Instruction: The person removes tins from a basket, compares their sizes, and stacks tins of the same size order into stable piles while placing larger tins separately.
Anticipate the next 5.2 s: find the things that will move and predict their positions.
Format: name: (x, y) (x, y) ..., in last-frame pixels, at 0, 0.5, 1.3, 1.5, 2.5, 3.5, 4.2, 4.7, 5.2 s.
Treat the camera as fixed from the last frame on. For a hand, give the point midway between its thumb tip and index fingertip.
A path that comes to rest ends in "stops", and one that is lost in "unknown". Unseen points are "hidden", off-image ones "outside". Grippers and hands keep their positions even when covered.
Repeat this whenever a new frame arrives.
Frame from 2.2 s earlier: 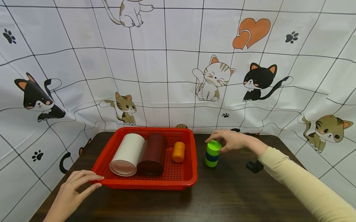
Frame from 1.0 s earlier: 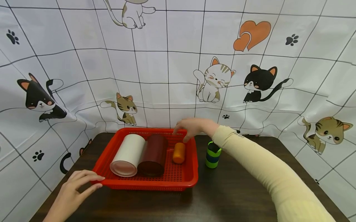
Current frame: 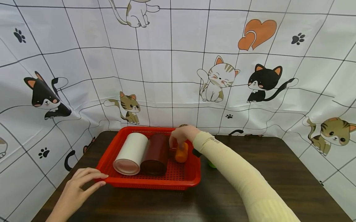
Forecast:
small orange tin: (181, 156) (181, 156) (178, 159) (177, 159) (175, 149) (189, 136) (210, 134) (218, 135) (220, 139)
right hand: (175, 148) (176, 148) (175, 155) (175, 156) (172, 148) (183, 136) (204, 133) (213, 135) (215, 138)

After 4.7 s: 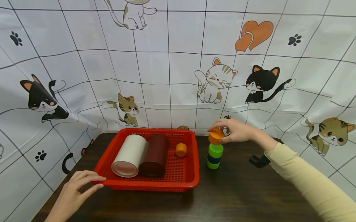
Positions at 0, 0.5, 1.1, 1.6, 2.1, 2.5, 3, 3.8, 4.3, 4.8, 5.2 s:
small orange tin: (216, 136) (218, 140) (218, 142) stops
right hand: (211, 136) (214, 140) (213, 141) (213, 142) (212, 142) (213, 142) (207, 137) (181, 136) (176, 138) (174, 143) (176, 147)

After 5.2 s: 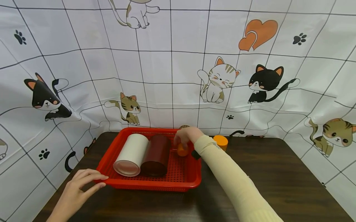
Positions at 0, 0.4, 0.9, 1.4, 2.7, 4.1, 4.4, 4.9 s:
small orange tin: (182, 150) (179, 152) (178, 154) (177, 152) (179, 140) (207, 129) (214, 129) (220, 131)
right hand: (178, 146) (176, 151) (175, 153) (175, 151) (176, 142) (201, 130) (207, 130) (212, 130)

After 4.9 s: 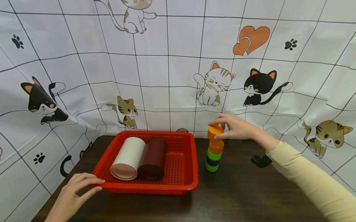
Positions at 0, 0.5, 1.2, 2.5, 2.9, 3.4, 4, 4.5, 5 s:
right hand: (209, 132) (211, 135) (213, 137) (213, 137) (214, 136) (213, 136) (203, 131) (180, 135) (162, 141)

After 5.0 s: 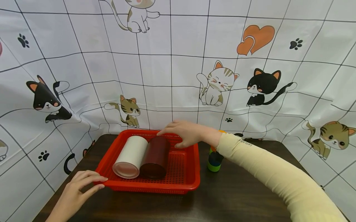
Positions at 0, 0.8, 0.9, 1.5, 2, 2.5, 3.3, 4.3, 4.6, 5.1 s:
large maroon tin: (155, 157) (155, 157) (155, 157) (155, 159) (157, 160) (159, 159) (160, 162) (163, 157) (164, 152) (168, 144)
right hand: (165, 140) (151, 162) (151, 165) (151, 169) (152, 169) (153, 169) (151, 170) (151, 156) (155, 149) (164, 137)

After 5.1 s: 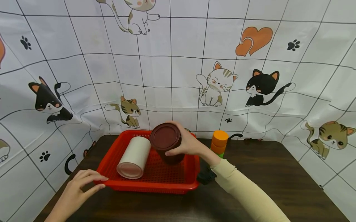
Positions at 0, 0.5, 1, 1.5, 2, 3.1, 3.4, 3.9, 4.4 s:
large maroon tin: (168, 144) (174, 131) (190, 112) (227, 101) (253, 110) (254, 146) (250, 155) (246, 164) (245, 166)
right hand: (164, 137) (172, 123) (189, 101) (227, 91) (254, 100) (255, 137) (251, 146) (247, 155) (246, 157)

